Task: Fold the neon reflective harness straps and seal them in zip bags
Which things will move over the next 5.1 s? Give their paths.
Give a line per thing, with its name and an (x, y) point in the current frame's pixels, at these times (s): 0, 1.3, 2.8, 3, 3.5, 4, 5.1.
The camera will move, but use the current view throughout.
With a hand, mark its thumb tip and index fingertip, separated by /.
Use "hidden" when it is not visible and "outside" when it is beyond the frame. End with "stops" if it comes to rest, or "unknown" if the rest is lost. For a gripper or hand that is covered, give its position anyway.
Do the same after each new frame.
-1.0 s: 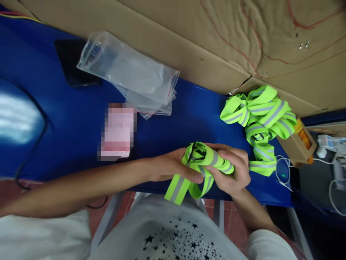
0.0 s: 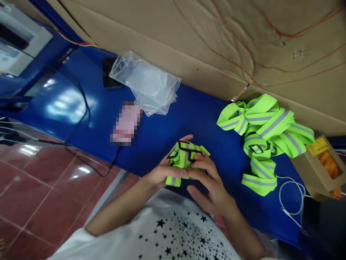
neon reflective harness strap: (185, 159) (193, 169) (218, 150) (219, 150) (210, 154) (210, 155) (205, 159)
clear zip bag: hidden hidden (178, 138) (179, 136) (173, 140) (181, 146) (182, 153)
left hand: (189, 175)/(193, 137) (133, 108)/(124, 82) (197, 161)/(215, 131) (201, 157)/(217, 131) (199, 161)/(211, 128) (203, 172)/(220, 137) (203, 172)/(210, 148)
right hand: (191, 186)/(184, 175) (189, 179)/(199, 161) (214, 151)/(223, 141) (221, 150)/(226, 138) (207, 152)/(211, 141) (206, 158)/(211, 142) (206, 158)/(206, 153)

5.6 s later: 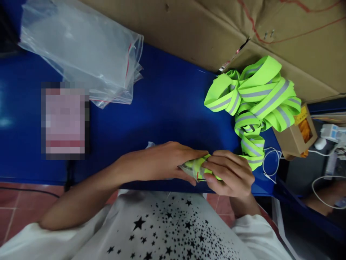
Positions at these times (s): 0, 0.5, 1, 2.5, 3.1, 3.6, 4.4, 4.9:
neon reflective harness strap: (200, 168) (219, 167) (197, 154) (186, 173) (167, 177) (154, 179) (179, 160) (178, 159)
clear zip bag: (176, 160) (171, 155) (165, 146) (168, 182) (154, 184) (151, 179) (176, 159) (176, 159)
phone with pink screen: (65, 122) (65, 122) (65, 122) (65, 122) (65, 122) (65, 122) (100, 135) (100, 117)
left hand: (198, 180)/(210, 155) (202, 171)/(221, 158) (183, 151)/(195, 141) (205, 180)/(208, 147) (182, 187)/(185, 145) (86, 124)/(46, 89) (117, 148)/(74, 119) (116, 117)/(69, 80)

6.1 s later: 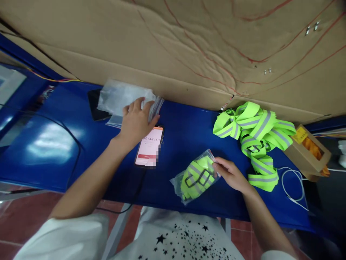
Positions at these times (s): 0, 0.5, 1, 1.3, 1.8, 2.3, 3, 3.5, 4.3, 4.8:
neon reflective harness strap: (197, 178) (194, 171) (194, 169) (193, 168) (188, 156) (193, 151) (199, 143) (199, 147) (193, 152) (196, 146)
clear zip bag: (195, 177) (191, 171) (191, 169) (190, 168) (188, 152) (194, 147) (203, 139) (200, 144) (197, 149) (198, 142)
stack of clear zip bags: (129, 103) (133, 108) stops
clear zip bag: hidden (188, 130) (160, 109) stops
left hand: (160, 116)/(157, 103) (180, 128)/(181, 112) (138, 97)/(136, 88) (190, 135)/(190, 123) (204, 142)/(201, 132) (203, 142)/(207, 131) (197, 124)/(203, 124) (202, 130)/(204, 131) (202, 133)/(205, 138) (198, 121)/(199, 130)
right hand: (212, 165)/(208, 165) (209, 155)/(205, 154) (208, 155)/(205, 151) (209, 155)/(205, 154) (200, 145)/(198, 143) (214, 150)/(210, 141) (234, 143)/(231, 134) (224, 152)/(212, 142) (218, 150)/(219, 150) (220, 145)/(221, 146)

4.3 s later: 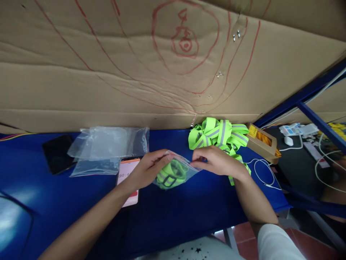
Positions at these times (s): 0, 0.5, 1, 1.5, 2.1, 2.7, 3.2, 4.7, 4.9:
neon reflective harness strap: (171, 174) (173, 168) (174, 167) (175, 168) (176, 169) (177, 169) (178, 170) (182, 180) (182, 179)
clear zip bag: (174, 170) (174, 163) (174, 162) (175, 163) (175, 164) (177, 165) (177, 166) (179, 177) (179, 177)
left hand: (174, 155)/(180, 157) (168, 146)/(173, 152) (165, 145)/(172, 150) (167, 146)/(173, 150) (166, 147)/(173, 153) (167, 148)/(175, 151) (168, 149)/(176, 151) (176, 159)/(179, 160) (177, 159)/(180, 159)
right hand: (193, 165)/(195, 164) (194, 160)/(196, 160) (194, 154)/(198, 155) (192, 154)/(194, 154) (191, 153)/(191, 153) (192, 154)/(193, 153) (192, 154)/(192, 154) (184, 162)/(185, 163) (186, 160)/(186, 161)

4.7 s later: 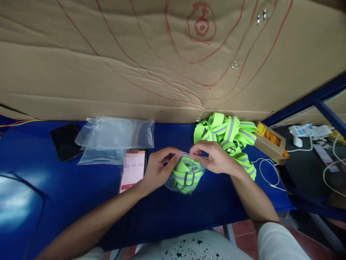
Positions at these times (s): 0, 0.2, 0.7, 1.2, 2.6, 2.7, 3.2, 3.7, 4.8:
neon reflective harness strap: (187, 176) (187, 175) (185, 175) (181, 182) (62, 201) stops
clear zip bag: (185, 173) (185, 172) (183, 172) (180, 179) (42, 204) stops
neon reflective harness strap: (225, 127) (225, 127) (225, 127) (225, 127) (225, 127) (225, 127) (250, 121) (196, 159) (186, 163)
left hand: (181, 153)/(184, 155) (183, 154)/(185, 154) (181, 154)/(181, 154) (183, 156)/(184, 157) (126, 170)/(124, 159) (136, 163)/(139, 155) (174, 143)/(181, 138) (175, 148)/(181, 138) (198, 183)/(198, 181)
right hand: (190, 157)/(191, 158) (191, 155)/(191, 156) (190, 157)/(190, 157) (186, 158)/(187, 158) (221, 145)/(221, 138) (225, 139)/(235, 126) (278, 100)/(277, 95) (202, 136)/(199, 119) (211, 180)/(207, 179)

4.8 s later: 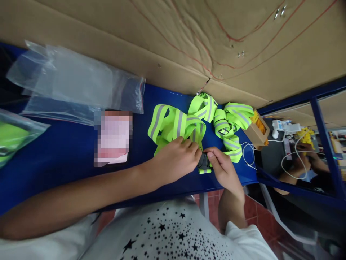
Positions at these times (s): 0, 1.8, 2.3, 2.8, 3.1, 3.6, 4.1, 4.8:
neon reflective harness strap: (180, 137) hidden hidden (191, 149) (188, 144) (189, 132) (193, 126) (187, 127)

